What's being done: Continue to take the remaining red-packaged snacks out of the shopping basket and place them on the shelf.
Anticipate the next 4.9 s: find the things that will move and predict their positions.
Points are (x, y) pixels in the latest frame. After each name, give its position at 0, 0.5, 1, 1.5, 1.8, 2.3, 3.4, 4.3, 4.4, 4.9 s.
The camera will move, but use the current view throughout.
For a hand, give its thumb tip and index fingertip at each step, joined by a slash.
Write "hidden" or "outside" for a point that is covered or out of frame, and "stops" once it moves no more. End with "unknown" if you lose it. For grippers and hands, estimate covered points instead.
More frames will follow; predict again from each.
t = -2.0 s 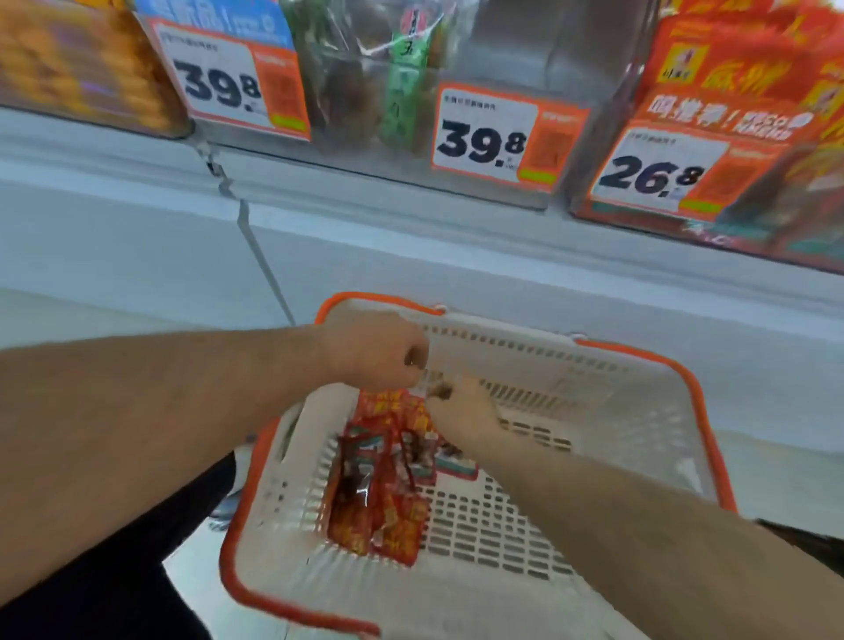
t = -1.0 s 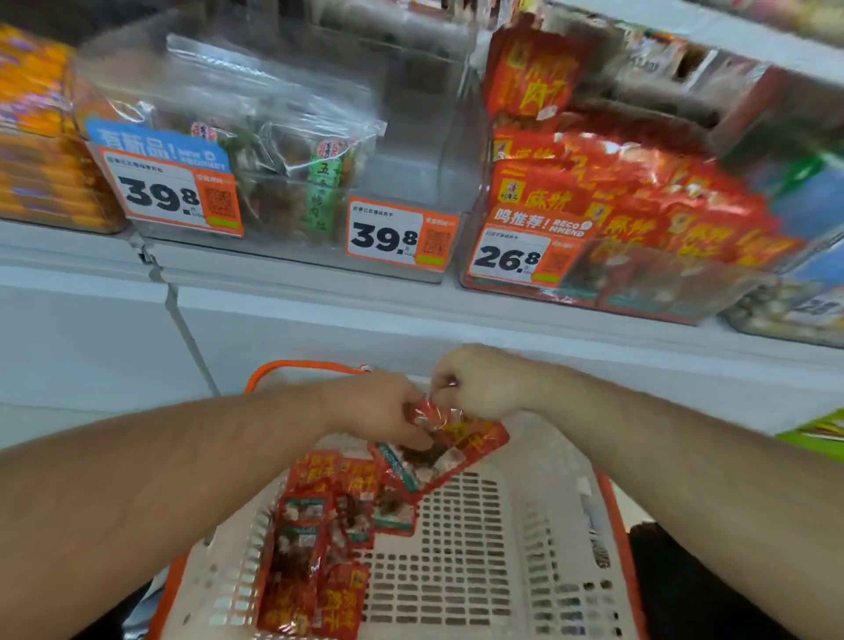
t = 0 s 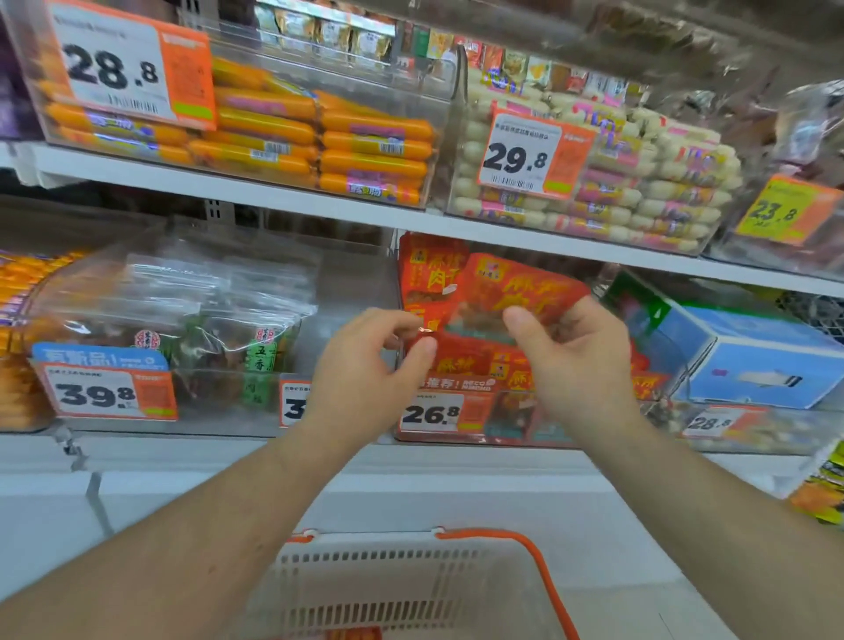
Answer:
red snack packet: (512, 303) (452, 270) (441, 270) (434, 270) (436, 272) (433, 261) stops
red snack packet: hidden hidden hidden hidden hidden hidden outside (473, 397) (475, 371) (476, 277)
left hand: (431, 339)/(425, 323) (430, 368)/(404, 337) (428, 366)/(401, 337) (429, 365)/(405, 333) (433, 367)/(407, 333) (376, 505)/(377, 492) (323, 625)/(323, 586) (444, 415)/(446, 402) (442, 389)/(437, 387) (431, 380)/(395, 348)
right hand: (504, 309)/(510, 307) (455, 268)/(459, 267) (448, 264)/(451, 277) (441, 269)/(452, 290) (437, 274)/(451, 291) (384, 397)/(379, 390) (324, 637)/outside (483, 391)/(487, 399) (486, 368)/(489, 380) (478, 282)/(479, 270)

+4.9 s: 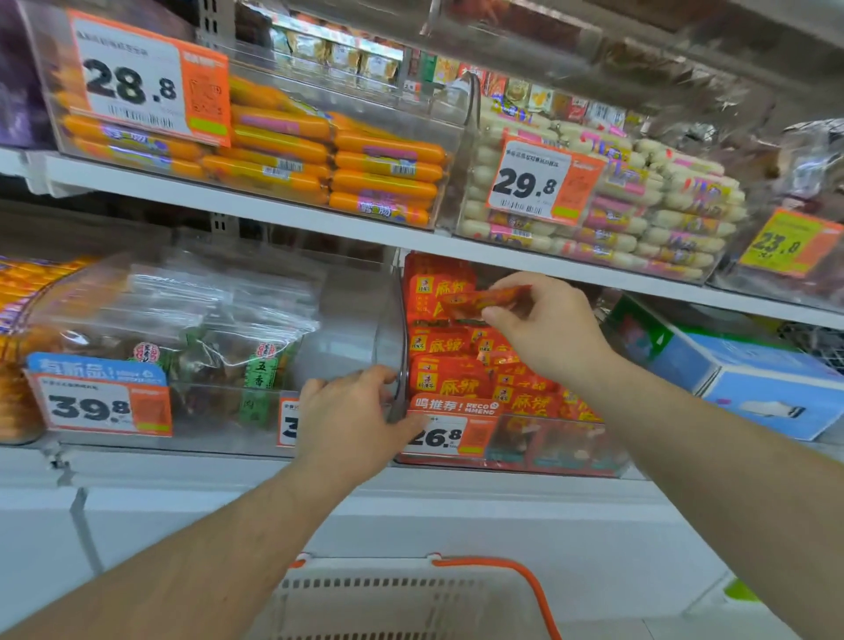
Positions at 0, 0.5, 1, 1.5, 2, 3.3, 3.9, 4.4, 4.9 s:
red snack packet: (483, 301) (455, 297) (445, 302) (448, 314) (437, 305) stops
red snack packet: outside outside outside outside outside (441, 566) (481, 411) (488, 316) (457, 304)
left hand: (434, 403)/(398, 369) (431, 402)/(399, 364) (435, 403)/(400, 361) (414, 407)/(398, 371) outside/(299, 633) (424, 550)/(427, 539) (448, 418)/(449, 419) (395, 427)/(401, 387) (395, 431)/(405, 385)
right hand: (485, 305)/(486, 294) (456, 300)/(454, 305) (439, 314)/(444, 317) (468, 322)/(483, 314) (316, 625)/(300, 638) (448, 517)/(430, 497) (500, 380)/(508, 380) (483, 303)/(488, 298) (468, 284)/(468, 295)

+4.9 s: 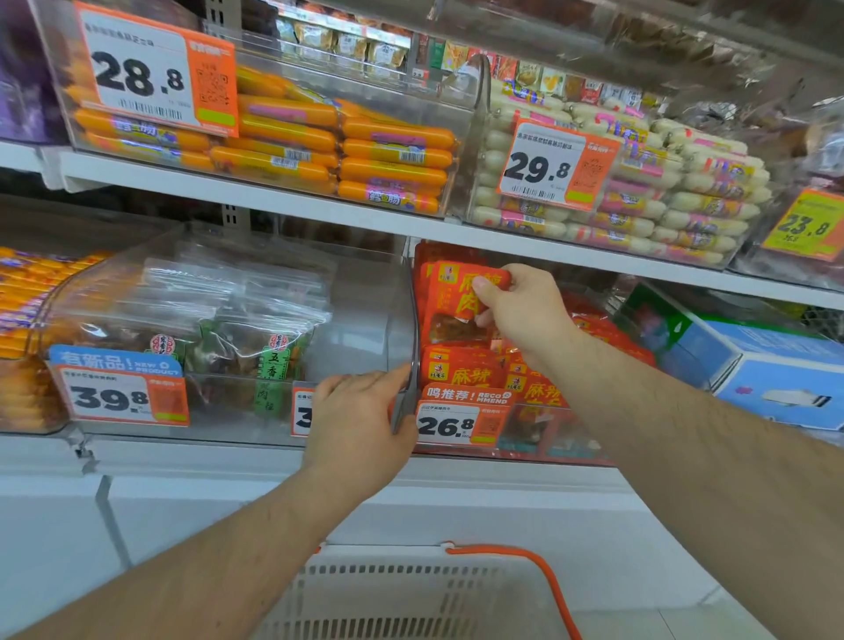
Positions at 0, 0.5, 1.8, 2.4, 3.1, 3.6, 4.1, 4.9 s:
red snack packet: (468, 293) (457, 309) hidden (457, 305) stops
red snack packet: hidden hidden outside outside (473, 479) (571, 301) (549, 309) (539, 311)
left hand: (407, 420)/(417, 375) (407, 421)/(416, 375) outside outside/(349, 624) (450, 496)/(445, 484) (479, 411)/(449, 325) (447, 404)/(448, 358) (444, 401)/(449, 362)
right hand: (479, 273)/(479, 284) (463, 290)/(468, 289) outside outside (481, 426)/(489, 418) (570, 294)/(574, 293) (544, 303)/(548, 304) (538, 303)/(539, 303)

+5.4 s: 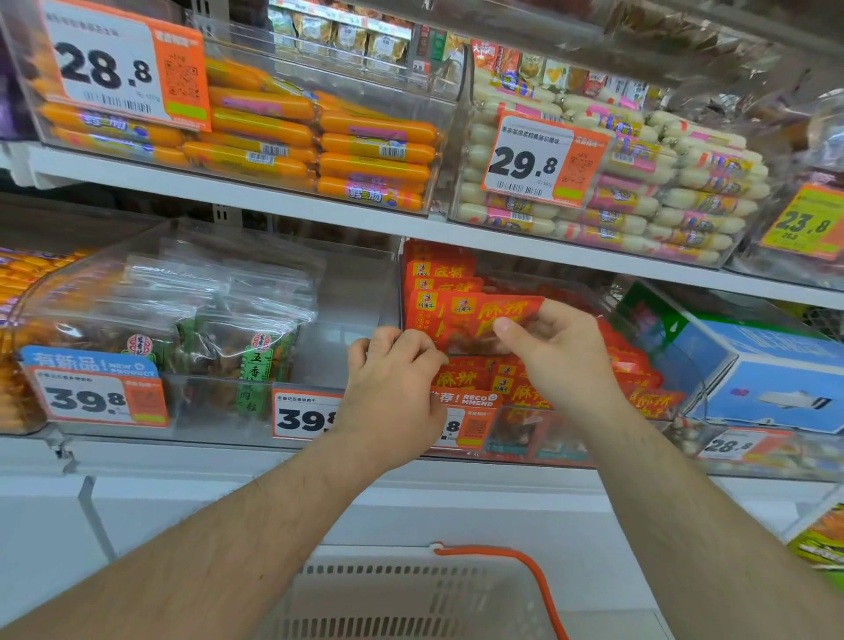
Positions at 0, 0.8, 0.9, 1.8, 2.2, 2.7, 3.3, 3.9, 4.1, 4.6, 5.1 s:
red snack packet: (485, 323) (454, 323) (454, 323) hidden hidden (440, 321) stops
red snack packet: outside outside outside outside outside outside (434, 521) (541, 317) (542, 306) (527, 317) (491, 334)
left hand: (431, 397)/(440, 365) (407, 387)/(413, 345) (404, 382)/(414, 351) outside outside outside (440, 557)/(434, 529) (445, 424)/(429, 330) (407, 445)/(418, 372) (396, 457)/(426, 386) (398, 449)/(426, 386)
right hand: (496, 319)/(491, 313) (456, 318)/(460, 347) (458, 319)/(469, 340) outside outside outside (447, 421)/(473, 439) (541, 316)/(549, 316) (538, 305)/(543, 307) (528, 314)/(529, 314) (493, 332)/(499, 337)

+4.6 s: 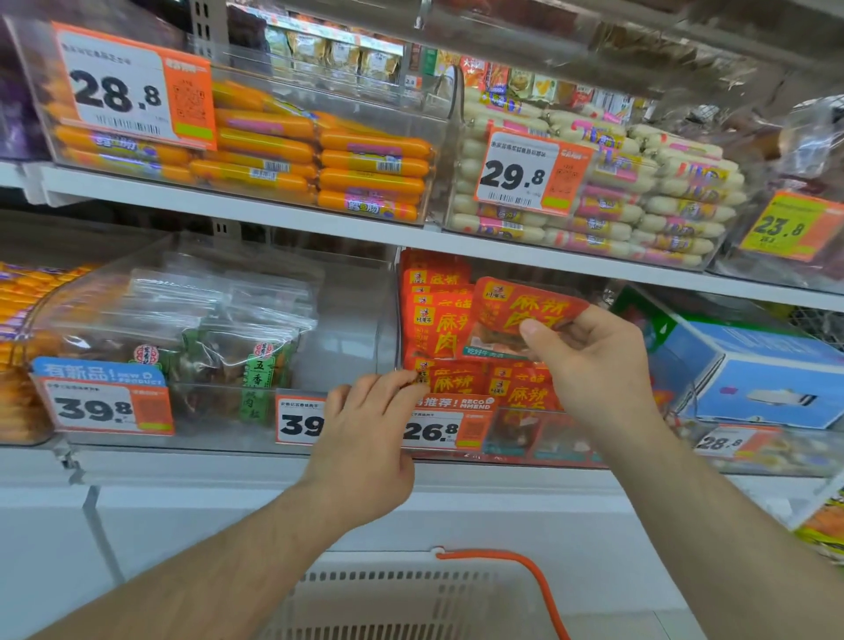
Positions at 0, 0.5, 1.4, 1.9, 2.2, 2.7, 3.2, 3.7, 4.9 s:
red snack packet: (520, 321) (485, 338) (450, 332) (436, 332) stops
red snack packet: outside outside outside outside outside outside outside (375, 576) (482, 320)
left hand: (397, 460)/(424, 389) (399, 452)/(424, 390) (399, 426)/(416, 371) (369, 474)/(395, 447) (293, 639)/(298, 636) outside outside/(307, 608) (353, 530)/(356, 536) (398, 453)/(427, 422)
right hand: (521, 317)/(521, 317) (488, 336)/(493, 340) (445, 336)/(450, 338) (457, 386)/(458, 378) (355, 585)/(349, 591) outside outside (430, 595)/(424, 601) (486, 311)/(483, 318)

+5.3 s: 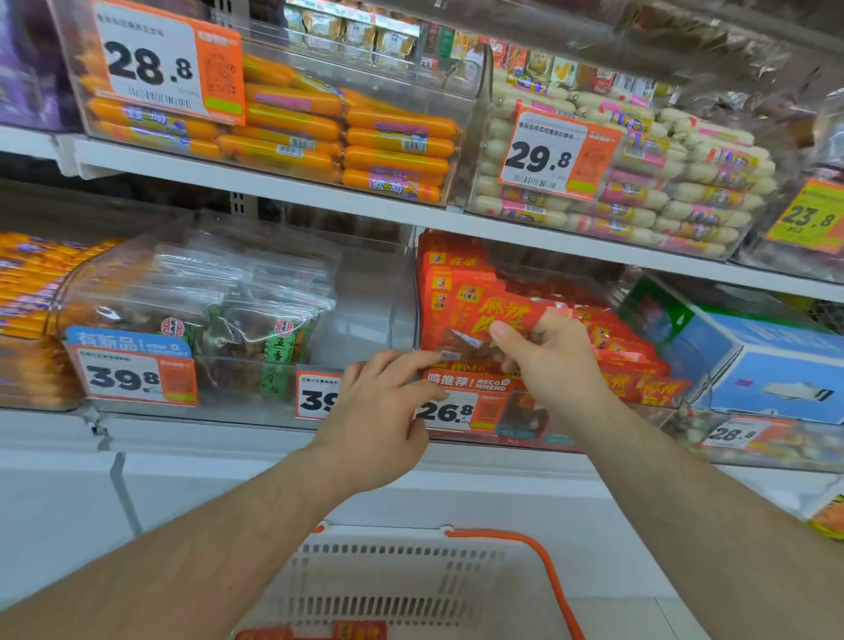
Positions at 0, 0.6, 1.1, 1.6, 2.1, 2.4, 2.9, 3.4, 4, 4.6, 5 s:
red snack packet: (498, 327) (474, 328) stops
red snack packet: outside outside outside outside outside outside (320, 637) (469, 503) (642, 276) (550, 303) (545, 308)
left hand: (414, 427)/(441, 401) (419, 416)/(435, 386) (427, 408)/(441, 374) (327, 586)/(344, 577) (277, 629)/outside (286, 612)/(297, 615) (339, 575)/(335, 518) (452, 465)/(442, 457) (470, 372)/(406, 299) (468, 371)/(421, 306) (470, 374)/(424, 308)
right hand: (491, 320)/(493, 337) (464, 329)/(477, 347) (461, 331)/(480, 348) (380, 555)/(403, 586) outside outside (350, 599)/(359, 599) (471, 467)/(478, 446) (617, 271)/(624, 270) (538, 303)/(539, 311) (537, 305)/(541, 305)

